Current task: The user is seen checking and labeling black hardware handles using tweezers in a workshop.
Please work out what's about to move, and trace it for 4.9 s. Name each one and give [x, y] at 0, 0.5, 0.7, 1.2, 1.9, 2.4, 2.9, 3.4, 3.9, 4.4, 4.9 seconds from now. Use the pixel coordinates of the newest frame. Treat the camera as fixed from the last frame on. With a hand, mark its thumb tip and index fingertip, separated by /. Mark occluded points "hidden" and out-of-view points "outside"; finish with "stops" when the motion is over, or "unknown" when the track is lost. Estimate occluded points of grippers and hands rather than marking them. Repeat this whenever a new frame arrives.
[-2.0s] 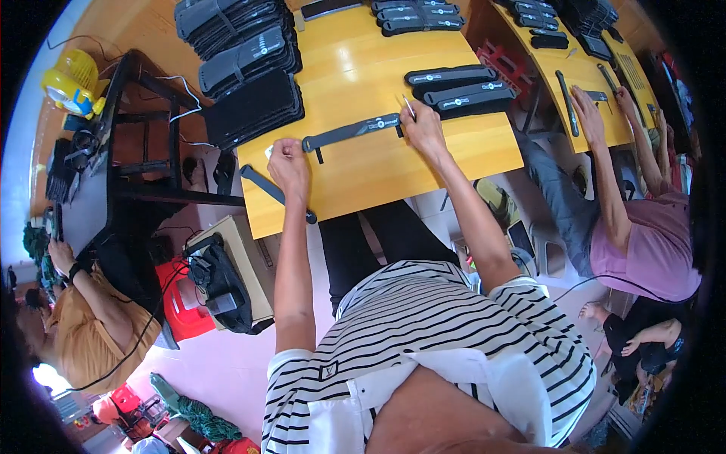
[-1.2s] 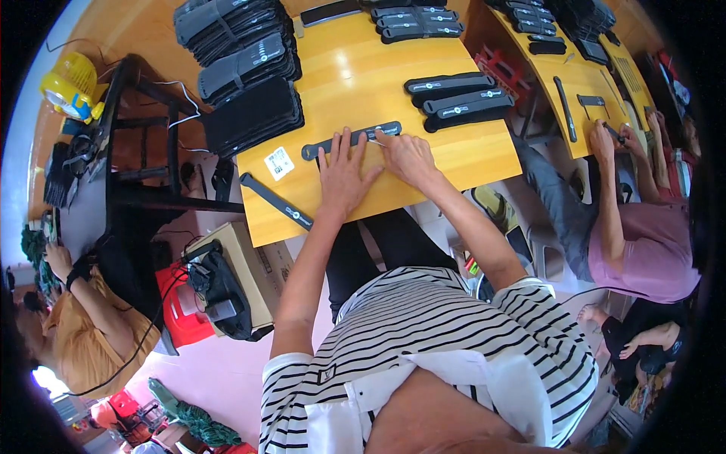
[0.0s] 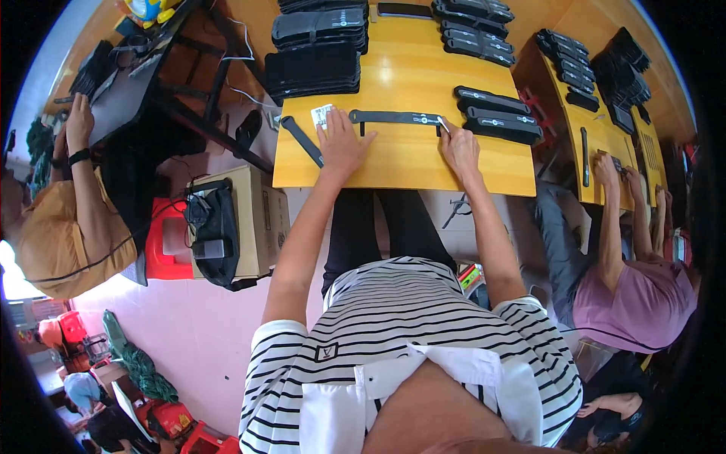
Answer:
orange-handled tweezers: [444, 125] hidden hidden hidden [391, 191] [392, 192] [410, 206] [424, 216] [422, 216] [406, 205] [407, 202]
small stack of black logo straps: [304, 142] [304, 142] [314, 147] [318, 159] [327, 149] [317, 147] [310, 163] [319, 168] [352, 160] [369, 168] [371, 159]
left hand: [373, 133]/[344, 107] [289, 186]/[297, 185] [301, 193]/[309, 191] [343, 168]/[350, 164] [355, 160]/[362, 154] [362, 163]/[361, 151] [383, 174]/[377, 156] [388, 179]/[386, 162] [372, 179]/[383, 176] [377, 181]/[390, 185] [385, 184]/[394, 180]
right hand: [448, 130]/[447, 120] [349, 172]/[358, 152] [333, 182]/[344, 164] [371, 179]/[370, 177] [401, 195]/[393, 178] [400, 195]/[390, 178] [407, 190]/[392, 172] [411, 190]/[401, 179] [410, 203]/[404, 192] [407, 209]/[391, 194] [407, 202]/[392, 191]

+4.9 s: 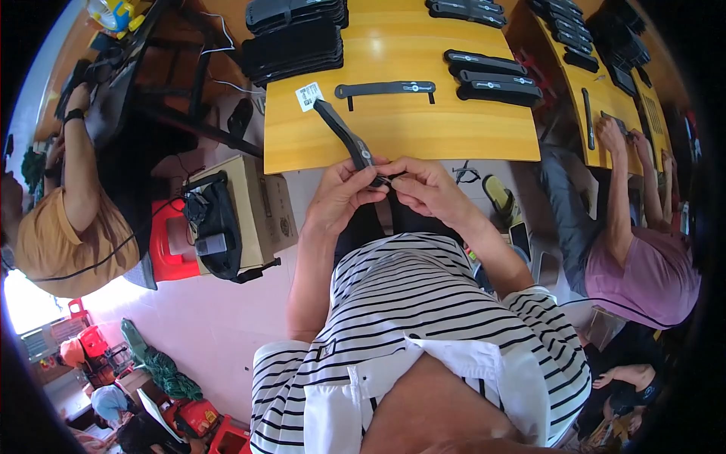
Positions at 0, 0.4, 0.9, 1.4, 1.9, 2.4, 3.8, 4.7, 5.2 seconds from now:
orange-handled tweezers: [395, 182] [416, 197] [413, 179] [418, 139] [424, 152] [432, 166] outside [513, 78] [480, 143]
small stack of black logo straps: [349, 140] [357, 134] [373, 144] [378, 145] [375, 146] [382, 156] [396, 163] [299, 135] [295, 129]
black strap with white logo: hidden hidden hidden hidden hidden hidden outside [425, 71] [395, 153]
left hand: [369, 164]/[380, 159] [379, 180]/[388, 162] [391, 187]/[397, 174] [402, 191]/[404, 171] [398, 175]/[403, 169] [391, 158]/[405, 165] [385, 196]/[407, 206] [306, 138]/[293, 142] [360, 143]/[379, 139]
right hand: [395, 182]/[376, 171] [405, 183]/[386, 176] [401, 189]/[405, 184] [410, 151]/[415, 147] [413, 172]/[411, 161] [409, 172]/[409, 169] outside [498, 53]/[486, 56] [453, 160]/[448, 146]

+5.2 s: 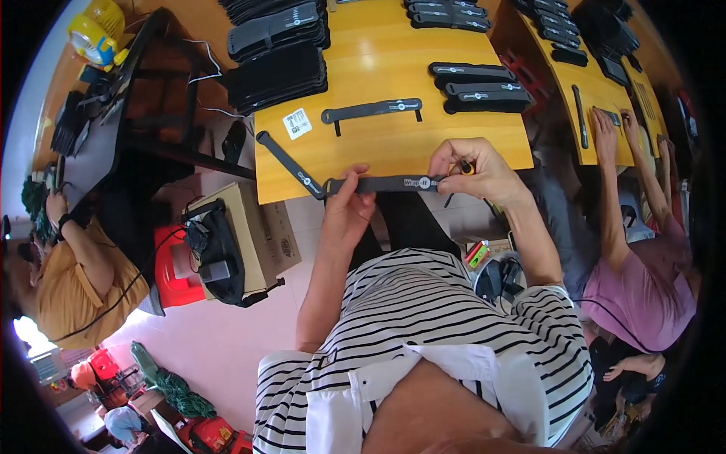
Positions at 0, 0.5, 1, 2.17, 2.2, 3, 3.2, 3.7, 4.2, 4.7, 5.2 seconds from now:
orange-handled tweezers: [467, 170] [452, 136] [445, 124] [439, 106] [439, 106] [436, 106] [438, 106] [435, 105] [430, 106] stops
black strap with white logo: [383, 184] [375, 153] [376, 120] [376, 116] stops
left hand: [349, 174]/[368, 168] [332, 155]/[336, 150] [324, 123]/[327, 122] [327, 120]/[326, 121] stops
right hand: [440, 189]/[435, 175] [430, 147]/[434, 146] [426, 114]/[427, 118] [425, 109]/[428, 115] [425, 110]/[428, 115] [425, 110]/[427, 116] [426, 110]/[427, 117] [425, 110]/[428, 117] [425, 108]/[430, 113] stops

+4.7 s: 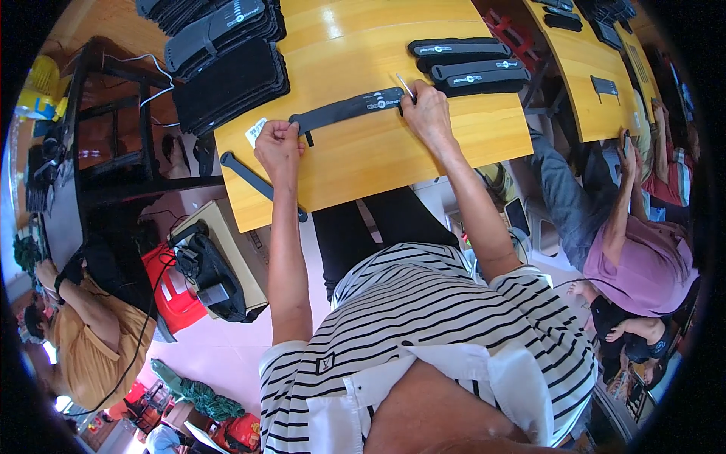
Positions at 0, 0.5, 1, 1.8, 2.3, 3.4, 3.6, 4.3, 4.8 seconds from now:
orange-handled tweezers: [407, 90] [408, 87] [411, 97] [395, 106] [402, 98] [386, 200] [382, 224] [369, 227] [358, 229]
small stack of black logo straps: [260, 184] [260, 184] [260, 184] [260, 184] [260, 184] [285, 192] [291, 188] [261, 198] [259, 198]
right hand: [405, 95]/[411, 96] [406, 93]/[412, 93] [409, 100]/[405, 95] [400, 114]/[392, 98] [406, 106]/[402, 89] [339, 227]/[337, 209] [351, 216]/[350, 206] [373, 230]/[350, 207] [372, 235]/[349, 204]

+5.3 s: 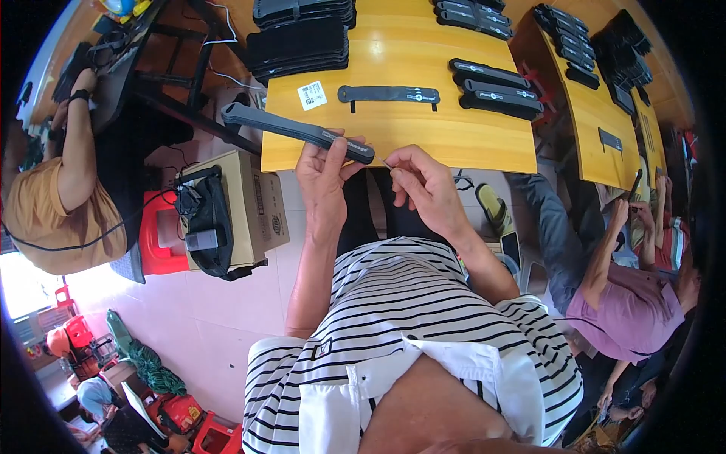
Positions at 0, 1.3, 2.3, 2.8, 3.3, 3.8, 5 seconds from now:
small stack of black logo straps: [298, 132] [286, 147] [302, 122] [293, 127] [294, 129] [293, 130] [294, 149]
left hand: [339, 140]/[343, 131] [324, 154]/[329, 146] [350, 129]/[348, 122] [351, 135]/[344, 125] [352, 138]/[347, 126] [355, 140]/[347, 128] [354, 145]/[350, 134]
right hand: [398, 169]/[391, 161] [365, 187]/[323, 135] [396, 165]/[384, 142] [397, 165]/[382, 141] [399, 167]/[382, 141] [398, 169]/[381, 142] [384, 159]/[375, 139]

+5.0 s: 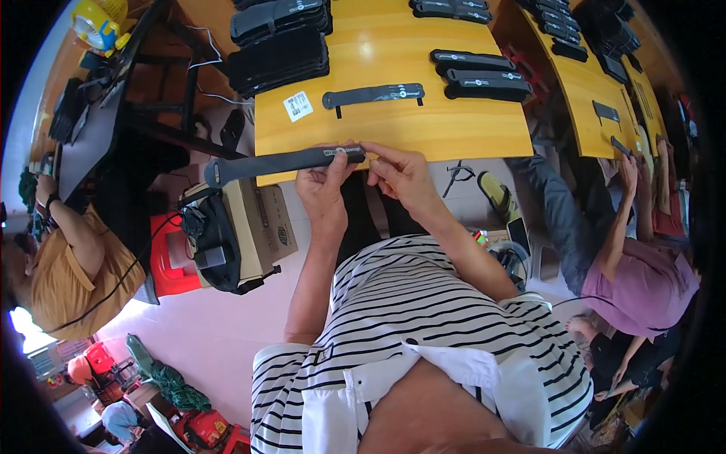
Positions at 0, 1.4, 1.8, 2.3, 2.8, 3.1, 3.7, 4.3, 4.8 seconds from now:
orange-handled tweezers: [373, 161] hidden [378, 184] [402, 198] [401, 182] [403, 171] [417, 160] [454, 106] [427, 172]
small stack of black logo straps: [286, 162] [332, 154] [342, 151] [337, 150] [348, 155] [348, 152] [369, 163] [403, 180] [383, 163]
left hand: [340, 153]/[336, 143] [336, 161]/[355, 166] [342, 165]/[363, 162] [363, 190]/[368, 163] [370, 190]/[377, 174] [371, 182]/[379, 169] [379, 198]/[395, 194] [401, 190]/[413, 198] [390, 177]/[401, 183]
right hand: [373, 163]/[362, 144] [385, 196]/[356, 181] [378, 189]/[359, 178] [390, 183]/[368, 181] [383, 194]/[378, 183] [383, 178]/[382, 176] [399, 146]/[396, 148] [440, 86]/[437, 85] [404, 173]/[409, 167]

